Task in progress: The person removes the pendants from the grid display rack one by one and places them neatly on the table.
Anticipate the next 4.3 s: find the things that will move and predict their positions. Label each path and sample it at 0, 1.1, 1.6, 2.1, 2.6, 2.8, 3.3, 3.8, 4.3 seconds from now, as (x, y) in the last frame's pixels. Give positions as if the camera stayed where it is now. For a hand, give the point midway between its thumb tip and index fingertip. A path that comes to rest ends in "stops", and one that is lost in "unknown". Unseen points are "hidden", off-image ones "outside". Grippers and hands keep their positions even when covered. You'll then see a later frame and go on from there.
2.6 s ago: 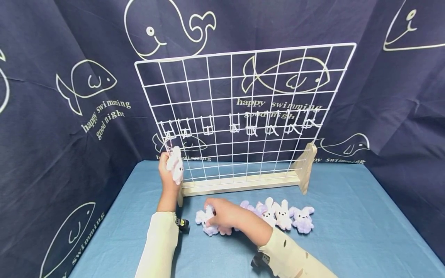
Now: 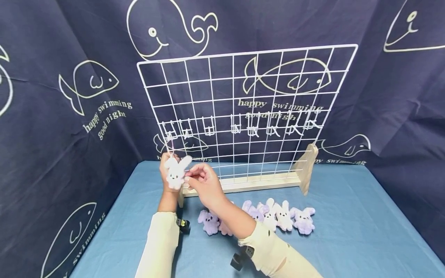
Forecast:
white plush bunny pendant: (177, 174) (175, 173) (171, 173) (183, 177) (192, 191) (195, 198) (197, 215) (195, 221) (196, 222)
right hand: (191, 176) (185, 162) (185, 160) (195, 164) (203, 176) (204, 183) (203, 201) (201, 207) (201, 208)

